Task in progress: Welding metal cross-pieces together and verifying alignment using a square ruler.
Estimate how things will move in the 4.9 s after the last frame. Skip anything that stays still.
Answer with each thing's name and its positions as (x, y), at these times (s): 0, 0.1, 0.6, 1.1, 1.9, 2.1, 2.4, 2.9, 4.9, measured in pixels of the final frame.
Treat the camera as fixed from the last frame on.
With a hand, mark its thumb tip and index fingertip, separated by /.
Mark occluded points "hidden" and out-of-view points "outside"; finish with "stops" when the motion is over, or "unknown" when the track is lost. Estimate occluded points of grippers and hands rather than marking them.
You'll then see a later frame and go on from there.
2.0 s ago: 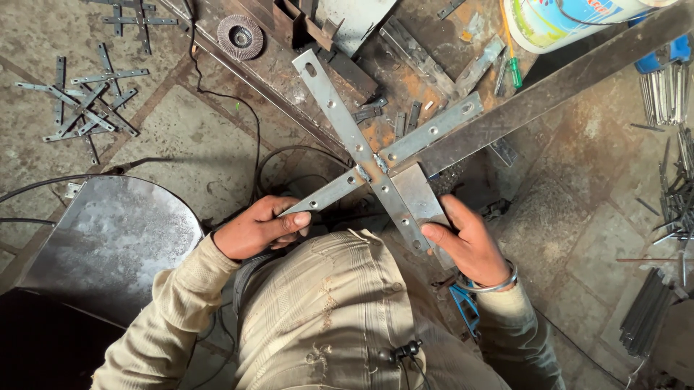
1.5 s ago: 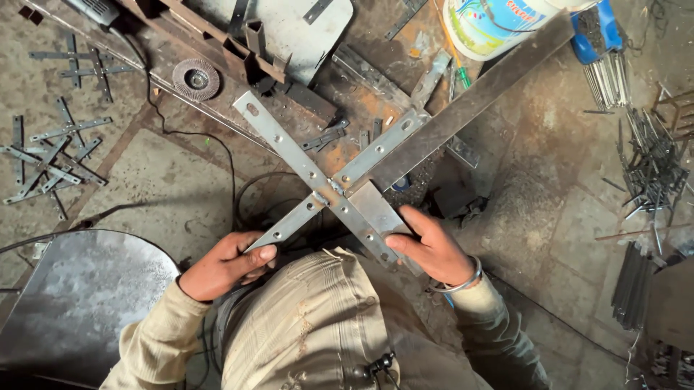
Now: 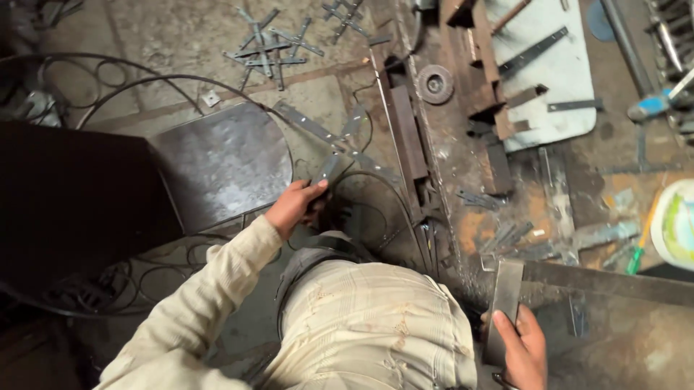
welded metal cross with holes: (339, 145) (319, 153) (277, 42) hidden hidden hidden hidden hidden hidden
steel try square: (575, 278) (563, 275) (559, 275) (563, 287) (618, 341) (615, 358) (577, 335) (602, 358) (626, 36)
left hand: (329, 184)/(325, 200) (321, 180)/(319, 191) (274, 61)/(287, 79) (319, 211)/(310, 207) (295, 198)/(292, 197) (303, 183)/(301, 180) (312, 169)/(307, 163) (295, 224)/(291, 210) unknown
right hand: (497, 317)/(494, 312) (493, 312)/(488, 305) (485, 314)/(481, 304) (488, 318)/(483, 313) (443, 313)/(447, 307) (430, 306)/(438, 300) (417, 306)/(425, 302) (438, 339)/(446, 330) (508, 108)/(516, 108)

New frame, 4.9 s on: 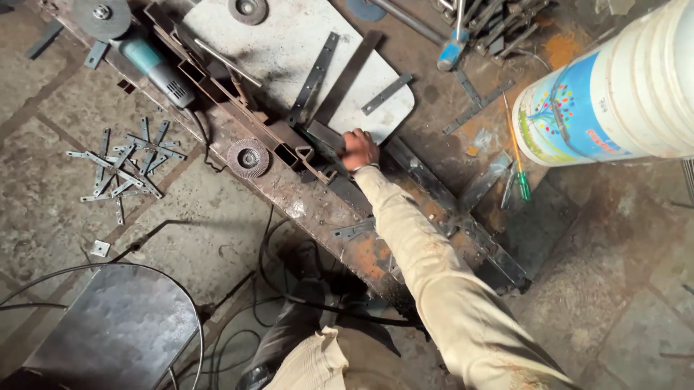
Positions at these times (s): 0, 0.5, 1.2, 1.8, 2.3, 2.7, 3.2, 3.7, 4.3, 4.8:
steel try square: (340, 90) (353, 102) stops
long flat metal strip with holes: (314, 76) (314, 76) (314, 76) (314, 76) (314, 76) (324, 48) (398, 179) (417, 292) (416, 313) (429, 302)
right hand: (338, 154)/(345, 147) (426, 273)/(437, 268) (436, 346)/(445, 339) (432, 321)/(440, 313) (424, 349)/(434, 342) (419, 343)/(430, 337) (439, 300)/(453, 288) (456, 298)/(449, 293) (471, 323)/(468, 322) (475, 321)/(470, 322)

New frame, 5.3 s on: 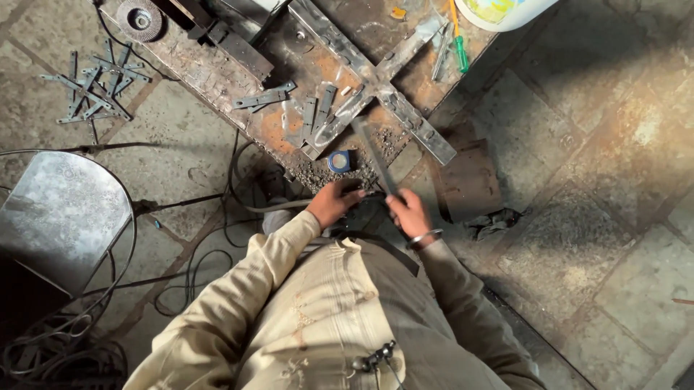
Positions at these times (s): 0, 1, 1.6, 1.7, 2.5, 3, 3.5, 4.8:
long flat metal strip with holes: (376, 163) (392, 126) (361, 76) (359, 60) (368, 54) (365, 73) (368, 40) (306, 57)
left hand: (358, 190)/(356, 182) (314, 181)/(307, 174) (330, 151)/(314, 136) (330, 150)/(314, 136) (326, 146)/(310, 130) (331, 157)/(309, 141) (331, 160)/(309, 147) (334, 157)/(315, 138)
right hand: (384, 201)/(386, 201) (401, 163)/(405, 153) (388, 143)/(393, 122) (386, 133)/(392, 113) (402, 117)/(408, 97) (413, 119)/(407, 94) (411, 100)/(398, 84) (311, 120)/(322, 110)

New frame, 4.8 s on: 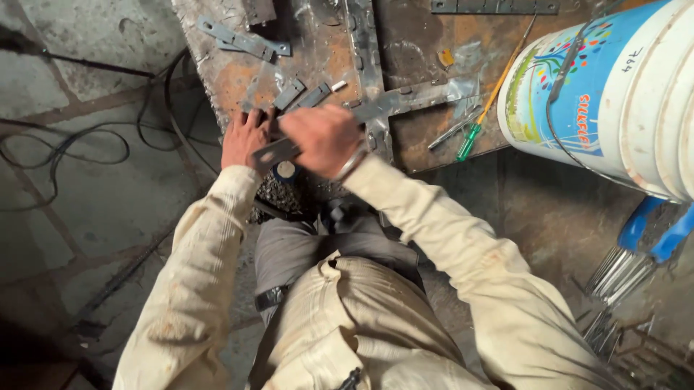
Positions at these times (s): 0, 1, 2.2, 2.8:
long flat metal strip with holes: (325, 128) (339, 109) (334, 129) (322, 158)
right hand: (278, 132)/(299, 123) (278, 122)/(301, 126) (284, 154)/(311, 148) (286, 174)/(311, 168)

